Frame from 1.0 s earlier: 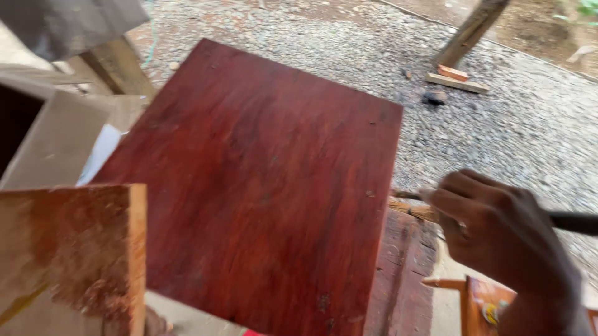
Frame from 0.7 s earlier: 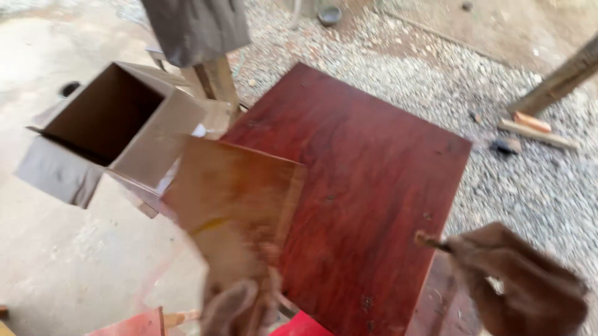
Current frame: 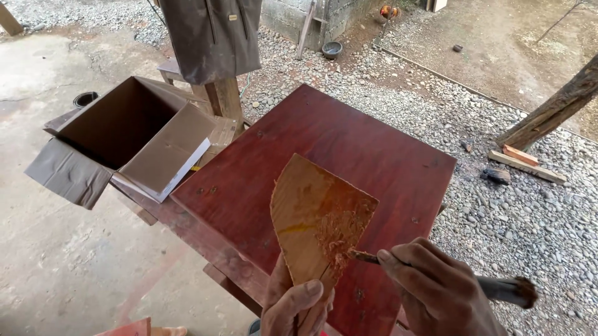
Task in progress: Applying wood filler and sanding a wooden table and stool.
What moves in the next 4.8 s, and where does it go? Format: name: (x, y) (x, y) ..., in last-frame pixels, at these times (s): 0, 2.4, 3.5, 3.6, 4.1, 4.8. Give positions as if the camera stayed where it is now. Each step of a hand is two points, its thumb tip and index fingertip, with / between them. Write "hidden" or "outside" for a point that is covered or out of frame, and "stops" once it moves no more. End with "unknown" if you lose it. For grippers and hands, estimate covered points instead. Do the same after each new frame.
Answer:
curved wood scrap with filler: (318, 222) outside outside outside outside outside
dark metal chisel: (458, 280) (514, 269) outside outside outside outside
left hand: (312, 279)/(305, 232) outside outside outside outside outside
right hand: (386, 274)/(383, 261) (525, 272)/(520, 272) outside outside outside outside

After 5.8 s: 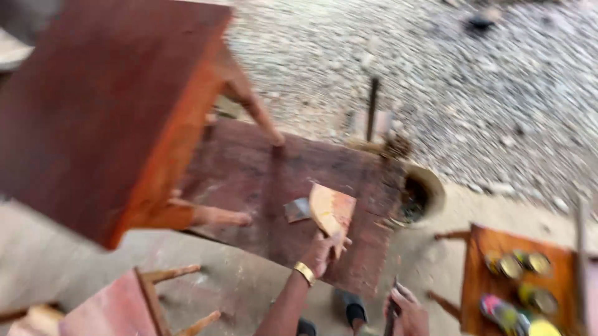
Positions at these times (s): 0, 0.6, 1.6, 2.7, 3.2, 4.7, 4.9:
curved wood scrap with filler: (332, 213) (360, 190) (360, 201) stops
dark metal chisel: (392, 310) (382, 251) (382, 266) stops
small piece of sandpaper: (297, 210) (297, 210) (304, 224) (200, 318) (198, 296) (207, 197) (209, 224)
left hand: (340, 233)/(338, 225) (356, 213)/(348, 201) (300, 227)/(293, 216) (188, 292)/(202, 290) (212, 281)/(212, 281) (115, 148)/(113, 97) (104, 153)/(104, 102)
right hand: (396, 291)/(393, 284) (377, 243)/(379, 236) (394, 259)/(402, 256) (218, 319)/(218, 316) (190, 322)/(197, 288) (195, 226)/(193, 214) (209, 235)/(215, 219)

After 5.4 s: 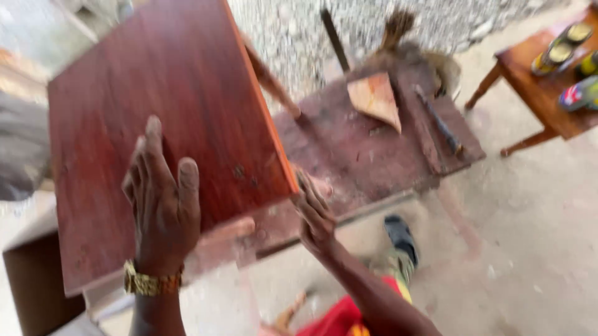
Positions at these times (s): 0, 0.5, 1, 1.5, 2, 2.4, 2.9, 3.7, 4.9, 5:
small piece of sandpaper: (301, 188) (300, 190) (299, 192) hidden hidden hidden hidden hidden (296, 172) (299, 178)
left hand: (190, 165)/(154, 128) (203, 169)/(168, 132) (199, 162)/(164, 133) (192, 175)/(171, 148) (193, 181)/(172, 154) (187, 178)/(168, 153) (190, 174)/(169, 148) (196, 161)/(173, 133) (208, 161)/(184, 128) (207, 161)/(185, 129)
right hand: (301, 211)/(291, 198) (303, 203)/(300, 192) (307, 207)/(299, 188) (280, 134)/(266, 109) (254, 63)/(244, 58) (267, 99)/(259, 85) (264, 88)/(254, 79) (275, 162)/(257, 144) (308, 192)/(299, 174) (307, 182)/(299, 164)

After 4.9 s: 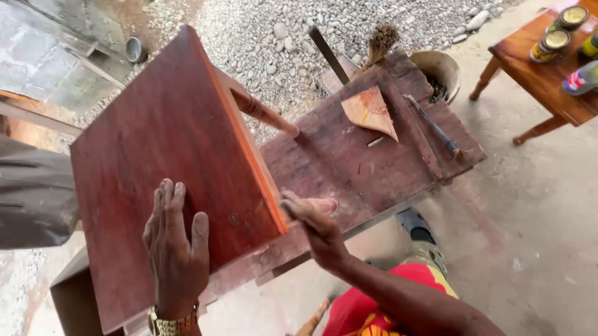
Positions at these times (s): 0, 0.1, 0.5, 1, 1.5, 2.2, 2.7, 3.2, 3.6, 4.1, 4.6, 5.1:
small piece of sandpaper: (284, 207) (288, 212) (285, 202) (293, 210) (317, 226) (308, 211) (335, 209) (319, 234) (298, 267) (300, 297) (218, 267) (216, 269)
left hand: (199, 220)/(176, 193) (198, 219)/(178, 192) (194, 216)/(173, 190) (195, 225)/(175, 206) (202, 226)/(181, 210) (200, 221)/(179, 205) (196, 222)/(173, 207) (178, 228)/(168, 216) (268, 286)/(257, 272) (278, 302)/(279, 294) (230, 269)/(209, 267) (233, 268)/(207, 270)
right hand: (297, 224)/(287, 209) (296, 215)/(287, 199) (297, 202)/(288, 204) (307, 216)/(299, 222) (342, 226)/(319, 218) (340, 228)/(309, 212) (338, 218)/(332, 210) (325, 212)/(313, 207) (315, 240)/(305, 242) (301, 283)/(295, 280) (186, 225)/(170, 212) (189, 245)/(155, 215)

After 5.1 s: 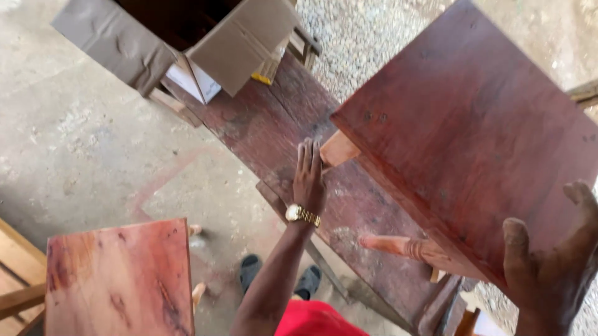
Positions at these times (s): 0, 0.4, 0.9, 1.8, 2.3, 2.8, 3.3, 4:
small piece of sandpaper: (313, 152) (318, 169) (319, 154) (313, 144) (365, 212) (349, 157) (462, 193) (542, 301)
left hand: (315, 170)/(315, 143) (313, 170)/(316, 139) (320, 154)/(324, 145) (306, 161)/(309, 135) (350, 215)/(359, 205) (360, 178)/(355, 157) (462, 213)/(453, 176) (505, 272)/(504, 256)
right hand: (502, 221)/(571, 203) (506, 223)/(567, 205) (519, 212)/(573, 202) (535, 226)/(571, 213) (548, 243)/outside outside/(574, 188) (590, 172)/(595, 167) (582, 327)/outside

